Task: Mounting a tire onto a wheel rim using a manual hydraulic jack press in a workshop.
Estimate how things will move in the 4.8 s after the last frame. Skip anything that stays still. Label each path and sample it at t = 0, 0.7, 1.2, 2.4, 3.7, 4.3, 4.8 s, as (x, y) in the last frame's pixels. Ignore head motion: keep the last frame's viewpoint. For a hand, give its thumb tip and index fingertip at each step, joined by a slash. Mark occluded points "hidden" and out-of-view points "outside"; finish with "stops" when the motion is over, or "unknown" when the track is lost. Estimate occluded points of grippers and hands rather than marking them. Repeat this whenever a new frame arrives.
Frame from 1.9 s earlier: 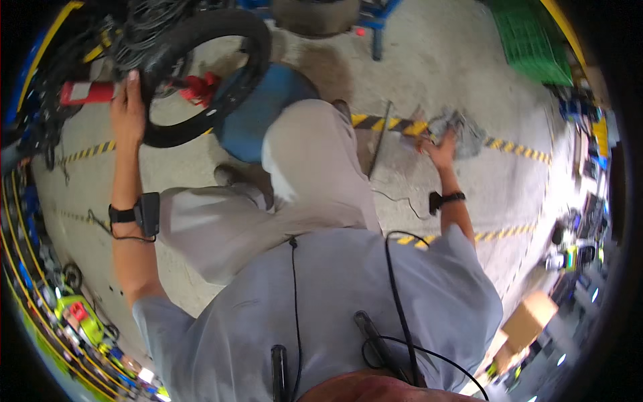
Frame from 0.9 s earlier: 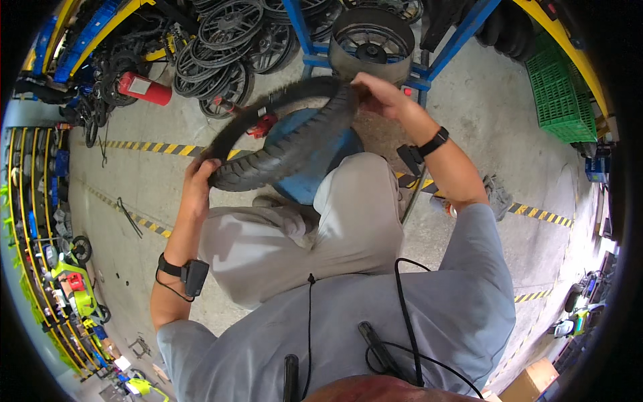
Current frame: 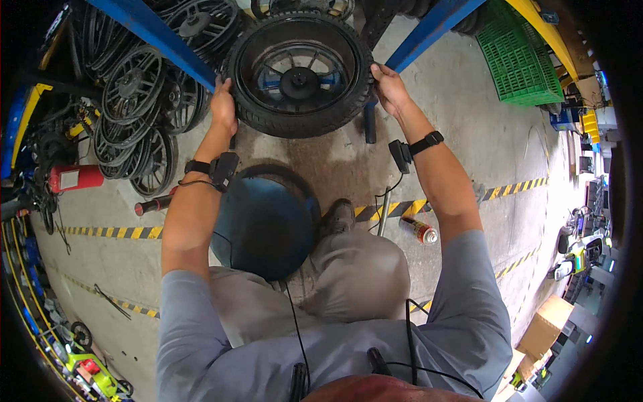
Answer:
black rubber tire: (299, 74) (294, 96) stops
blue round metal press fixture: (261, 225) (261, 225) (259, 229) (289, 60) (314, 43) (311, 65) (290, 71)
left hand: (227, 78)/(227, 76) (211, 182)/(217, 191) (201, 228)/(214, 231) (161, 19)/(166, 16) (247, 78)/(242, 81) (231, 86)/(229, 89) (283, 146)/(286, 125)
right hand: (372, 63)/(362, 64) (330, 194)/(331, 196) (304, 212)/(306, 192) outside (387, 77)/(373, 71) (383, 89)/(366, 77) (366, 88)/(363, 91)

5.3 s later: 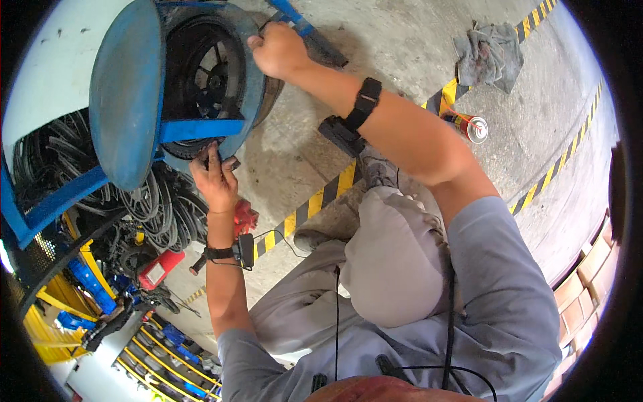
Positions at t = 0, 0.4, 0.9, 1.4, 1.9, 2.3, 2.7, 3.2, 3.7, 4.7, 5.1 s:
blue round metal press fixture: (161, 90) (161, 86) (160, 86) (157, 102) (233, 81) stops
red hydraulic bottle jack: (239, 221) (239, 221) (239, 221) (239, 221) (239, 221) (240, 225) (267, 224) (267, 228) (269, 230) (268, 230) (276, 224)
silver metal jack handle: (409, 111) (409, 111) (409, 111) (409, 111) (409, 111) (433, 141) (394, 138) (323, 177) (319, 175) (327, 154) (330, 144)
left hand: (230, 158)/(215, 142) (225, 159)/(207, 146) (224, 160)/(206, 148) (226, 159)/(210, 148) (193, 227)/(179, 225) (216, 255)/(210, 257) (241, 260)/(241, 262) (235, 239)/(235, 240) stops
right hand: (248, 38)/(266, 42) (247, 40)/(261, 41) (243, 42)/(256, 40) (242, 43)/(256, 45) (338, 37)/(343, 37) (429, 150)/(437, 135) (422, 158)/(414, 143) (338, 174)/(342, 168) (328, 172)/(339, 168) (338, 153)/(327, 146) (335, 145)/(330, 136)

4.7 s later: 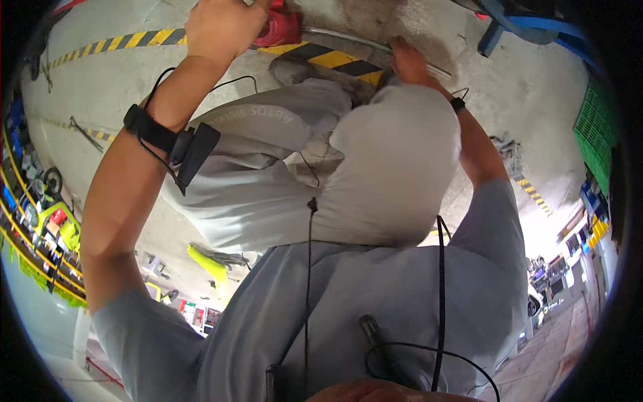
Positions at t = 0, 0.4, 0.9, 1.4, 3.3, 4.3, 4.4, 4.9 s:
red hydraulic bottle jack: (279, 26) (296, 31) hidden hidden hidden (295, 30) (299, 26) (292, 31)
silver metal jack handle: (377, 44) (386, 43) (385, 50) (388, 47) (393, 47) (380, 42) stops
left hand: outside outside outside/(272, 6) outside/(275, 4) outside/(282, 2) (280, 2)/outside outside (279, 6)/(269, 11)

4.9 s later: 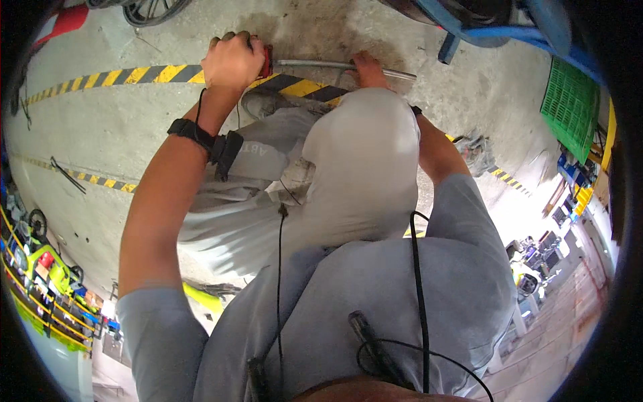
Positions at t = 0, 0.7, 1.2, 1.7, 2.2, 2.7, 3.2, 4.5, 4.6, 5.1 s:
red hydraulic bottle jack: (265, 60) (237, 59) (248, 58) (241, 56) (242, 58) (249, 57) (254, 54) outside outside hidden
silver metal jack handle: (347, 65) (345, 65) (332, 73) (319, 71) (321, 73) (341, 67) (325, 69) (426, 133) (436, 137) (445, 155)
left hand: (255, 39)/(245, 44) (237, 17)/(229, 27) (254, 42)/(229, 50) (242, 63)/(222, 69) (245, 62)/(226, 66) (243, 65)/(228, 69) (246, 59)/(232, 65) outside outside unknown
right hand: (348, 75)/(352, 60) (350, 69)/(349, 54) (345, 83)/(347, 76) (333, 77)/(339, 82) (331, 72)/(335, 89) (339, 75)/(345, 67) (338, 81)/(343, 73) (420, 158)/(422, 157) (427, 163)/(429, 161) (432, 181)/(435, 177)

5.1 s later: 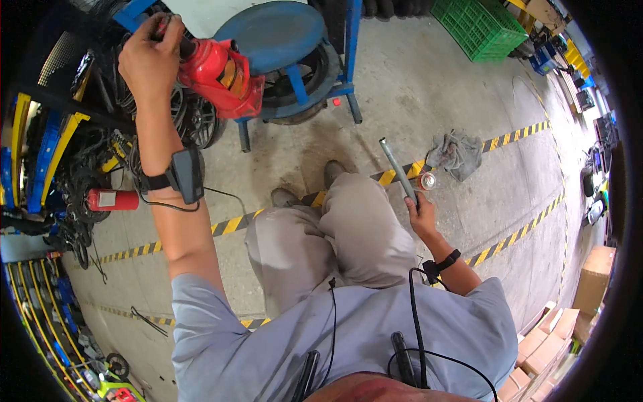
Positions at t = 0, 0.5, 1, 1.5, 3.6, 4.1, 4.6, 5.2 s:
red hydraulic bottle jack: (216, 72) (230, 41) (239, 34) hidden (198, 54) stops
silver metal jack handle: (400, 175) (406, 178) (396, 171) hidden hidden hidden hidden (420, 159)
left hand: (180, 18)/(167, 18) outside (248, 26)/outside (221, 254)/(230, 253) (313, 217)/(310, 217) (239, 290)/(237, 287) (274, 277)/(271, 275) (129, 77)/(140, 68)
right hand: (408, 200)/(412, 196) (409, 204)/(413, 199) (403, 195)/(406, 189) (411, 255)/(410, 252) (394, 311)/(393, 310) (437, 337)/(439, 335) (439, 300)/(437, 294) (416, 192)/(419, 194)

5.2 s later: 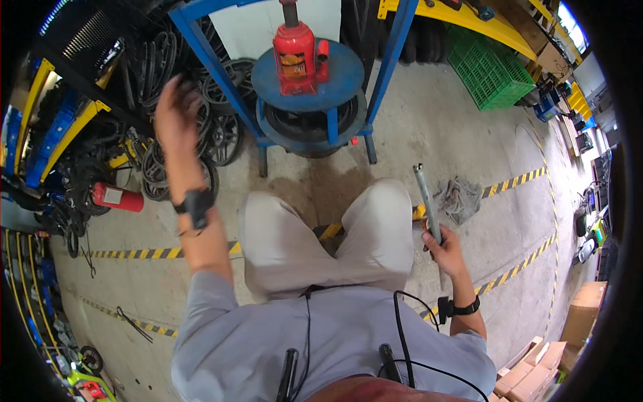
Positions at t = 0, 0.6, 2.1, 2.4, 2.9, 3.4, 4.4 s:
silver metal jack handle: (429, 206) (399, 208) (393, 197) (394, 197) stops
left hand: (169, 85)/(180, 78) (297, 8)/(274, 11) (304, 10)/outside (307, 0)/(292, 4) (298, 8)/(288, 3) (318, 58)/(290, 27) (311, 17)/(294, 13)
right hand: (423, 235)/(425, 237) (403, 234)/(414, 237) (393, 223)/(401, 228) (393, 223)/(400, 228) (395, 223)/(403, 230) stops

